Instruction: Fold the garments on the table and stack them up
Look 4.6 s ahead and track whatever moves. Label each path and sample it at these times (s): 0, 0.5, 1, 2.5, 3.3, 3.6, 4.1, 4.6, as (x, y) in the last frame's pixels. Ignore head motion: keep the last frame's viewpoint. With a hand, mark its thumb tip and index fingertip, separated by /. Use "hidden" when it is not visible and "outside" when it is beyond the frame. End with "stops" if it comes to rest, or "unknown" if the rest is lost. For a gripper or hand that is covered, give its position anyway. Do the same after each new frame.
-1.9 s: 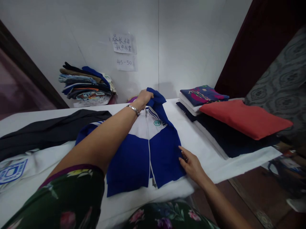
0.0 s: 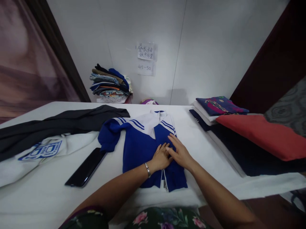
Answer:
blue and white zip jacket: (149, 148) (150, 149) (154, 153) (153, 154) (149, 156) (151, 156) (152, 154) (154, 155)
left hand: (173, 157)/(173, 148) (164, 136)/(164, 132) (162, 133)/(160, 130) unknown
right hand: (168, 149)/(167, 138) (162, 154)/(163, 142) (162, 149)/(164, 140) (160, 144)/(162, 136) (143, 125)/(143, 125) (149, 101)/(146, 103) (159, 95)/(160, 96) (169, 91)/(169, 92)

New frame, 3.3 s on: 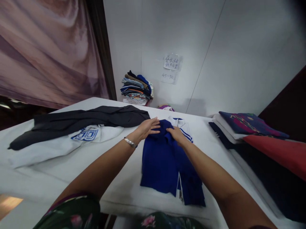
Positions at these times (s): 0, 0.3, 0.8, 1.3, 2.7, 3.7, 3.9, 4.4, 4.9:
blue and white zip jacket: (168, 159) (169, 160) (170, 158) (172, 159) (180, 157) (179, 159) (180, 158) (179, 157) (174, 156)
left hand: (159, 118)/(160, 122) (153, 142)/(150, 139) (152, 145)/(146, 143) (156, 145)/(154, 144) (166, 146)/(167, 150) (173, 158)/(170, 154) (172, 160)/(170, 154) (167, 156)/(160, 150) (160, 159)/(160, 148)
right hand: (165, 129)/(165, 129) (175, 107)/(172, 108) (185, 102)/(185, 104) (195, 100)/(195, 101) unknown

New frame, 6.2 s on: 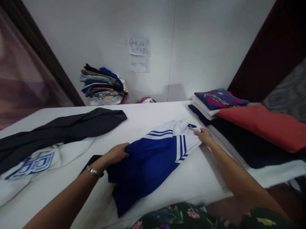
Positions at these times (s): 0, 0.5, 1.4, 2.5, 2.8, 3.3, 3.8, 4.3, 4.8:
blue and white zip jacket: (152, 158) (164, 159) (168, 159) (169, 159) (168, 160) (163, 158) (162, 157) (161, 158) (160, 158)
left hand: (127, 156)/(132, 151) (139, 148)/(138, 141) (125, 154)/(121, 156) (137, 171)/(132, 180) (128, 175)/(123, 185) (145, 162)/(139, 149) stops
right hand: (194, 133)/(195, 135) (202, 139)/(202, 132) (191, 138)/(190, 130) (183, 150)/(178, 144) (182, 150)/(177, 146) (181, 150)/(176, 145) (189, 128)/(190, 126) (193, 130)/(192, 130) (180, 137)/(179, 131)

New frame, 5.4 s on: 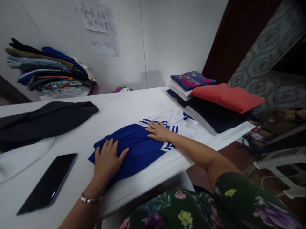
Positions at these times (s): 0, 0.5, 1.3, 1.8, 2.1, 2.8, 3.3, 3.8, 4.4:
blue and white zip jacket: (142, 141) (143, 144) (146, 144) (145, 144) (155, 135) (171, 127) (169, 126) (173, 127) (172, 128)
left hand: (126, 150)/(117, 141) (99, 146)/(89, 146) (113, 144)/(98, 143) (112, 143)/(100, 135) (139, 119)/(134, 106) (184, 97)/(181, 100) (182, 123)/(177, 115) (178, 117)/(176, 114) (165, 117)/(160, 114)
right hand: (148, 136)/(145, 129) (148, 136)/(145, 129) (134, 139)/(133, 127) (127, 145)/(128, 132) (145, 120)/(135, 120) (185, 110)/(175, 110) (188, 107)/(176, 110) (175, 117)/(175, 104) (178, 120)/(180, 114)

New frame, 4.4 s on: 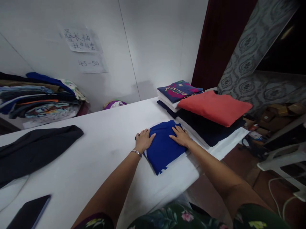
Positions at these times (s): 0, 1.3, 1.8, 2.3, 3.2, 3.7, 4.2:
blue and white zip jacket: (164, 144) (165, 146) (162, 148) (159, 148) (146, 158) (149, 129) (181, 74)
left hand: (154, 134)/(151, 130) (145, 130)/(144, 136) (139, 133)/(138, 135) (145, 144)/(146, 145) (131, 155)/(132, 150) (130, 127)/(128, 119) unknown
right hand: (169, 135)/(171, 127) (186, 152)/(190, 142) (192, 145)/(198, 139) (179, 129)/(178, 132) (171, 143)/(170, 136) (179, 109)/(176, 101) (202, 65)/(208, 62)

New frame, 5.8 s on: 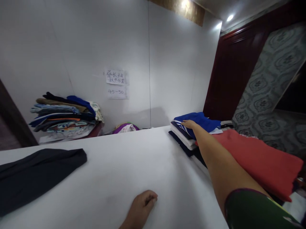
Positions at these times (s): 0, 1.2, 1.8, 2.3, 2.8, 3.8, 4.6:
dark gray garment: (33, 173) (33, 173) outside hidden outside outside outside
left hand: (157, 200)/(157, 203) (100, 189)/(105, 188) (3, 217)/(13, 197) (25, 161)/(30, 160) unknown
right hand: (180, 123)/(183, 121) (153, 213)/(151, 197) (157, 216)/(151, 200) (155, 219)/(150, 202) (155, 208)/(155, 190) (170, 185)/(168, 180) (189, 177)/(188, 171)

